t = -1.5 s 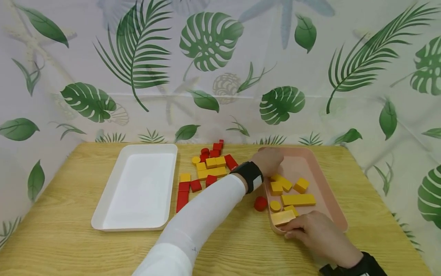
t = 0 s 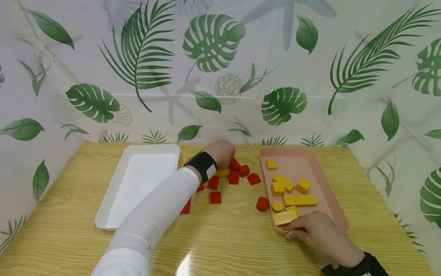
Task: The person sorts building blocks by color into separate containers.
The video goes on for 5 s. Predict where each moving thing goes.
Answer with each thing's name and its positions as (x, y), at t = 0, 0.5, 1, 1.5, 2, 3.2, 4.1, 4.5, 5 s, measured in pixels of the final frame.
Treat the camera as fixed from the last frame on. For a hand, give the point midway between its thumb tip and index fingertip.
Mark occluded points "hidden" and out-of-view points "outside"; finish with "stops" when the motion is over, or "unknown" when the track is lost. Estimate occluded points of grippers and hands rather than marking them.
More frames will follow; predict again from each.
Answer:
left hand: (234, 160) (240, 157) (272, 161) unknown

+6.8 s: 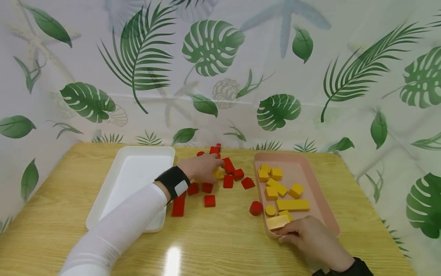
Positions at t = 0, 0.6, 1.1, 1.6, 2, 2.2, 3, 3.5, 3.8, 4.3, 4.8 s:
long yellow rectangular block: (218, 175) (220, 177) (239, 173) (268, 178) (292, 183) (290, 183) (274, 182) stops
left hand: (228, 172) (228, 174) (246, 169) (282, 172) (294, 180) (291, 180) (277, 171) (231, 165) (215, 169) (209, 172) (217, 169)

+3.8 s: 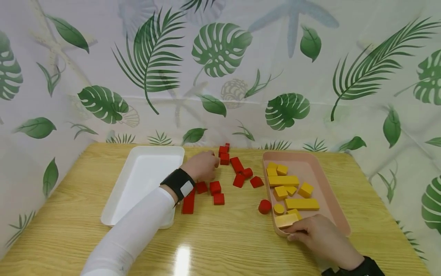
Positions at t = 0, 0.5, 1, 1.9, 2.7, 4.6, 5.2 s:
yellow cube block: (209, 172) (210, 173) hidden hidden (294, 201) (288, 203) (288, 203)
yellow cylinder block: (201, 162) (201, 162) (201, 162) (201, 162) (201, 162) hidden (257, 157)
left hand: (223, 168) (217, 171) (225, 168) (303, 198) (298, 197) unknown

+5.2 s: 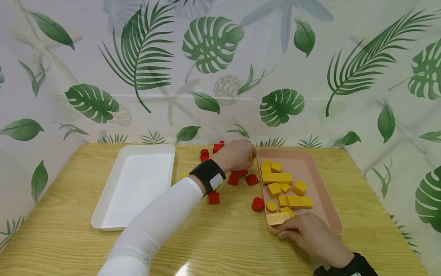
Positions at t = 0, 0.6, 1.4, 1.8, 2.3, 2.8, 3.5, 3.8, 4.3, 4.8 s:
yellow cylinder block: (252, 155) (278, 171) (274, 172) stops
yellow cube block: (185, 176) (185, 176) hidden hidden hidden hidden (264, 185) (283, 203) (281, 202) (278, 201)
left hand: (257, 158) (280, 170) (245, 166) (210, 171) (204, 178) (205, 174) (270, 190) (285, 199) (288, 202) (252, 190)

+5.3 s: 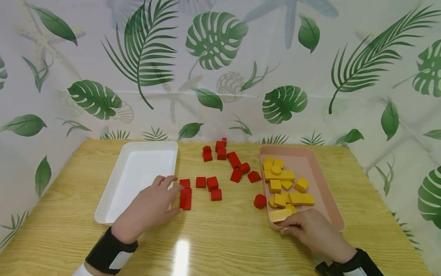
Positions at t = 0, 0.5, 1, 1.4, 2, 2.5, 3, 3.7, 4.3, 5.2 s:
red cylinder block: (260, 201) (260, 201) (260, 201) (260, 201) (257, 203) (252, 204) (186, 188) (158, 190) stops
left hand: (192, 195) (184, 208) (182, 209) (181, 210) (179, 211) stops
right hand: (281, 223) (283, 220) (284, 217) (275, 194) (258, 199) (254, 199) (193, 185) (168, 188) (186, 173) (216, 182)

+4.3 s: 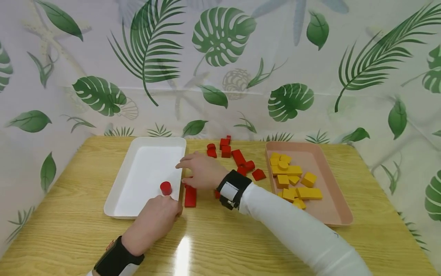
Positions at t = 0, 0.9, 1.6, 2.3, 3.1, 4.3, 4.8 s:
red cube block: (217, 181) (216, 181) (193, 165) (165, 176) (169, 176) stops
right hand: (191, 171) (221, 180) (197, 164) (175, 173) (184, 166) (249, 163) (248, 163)

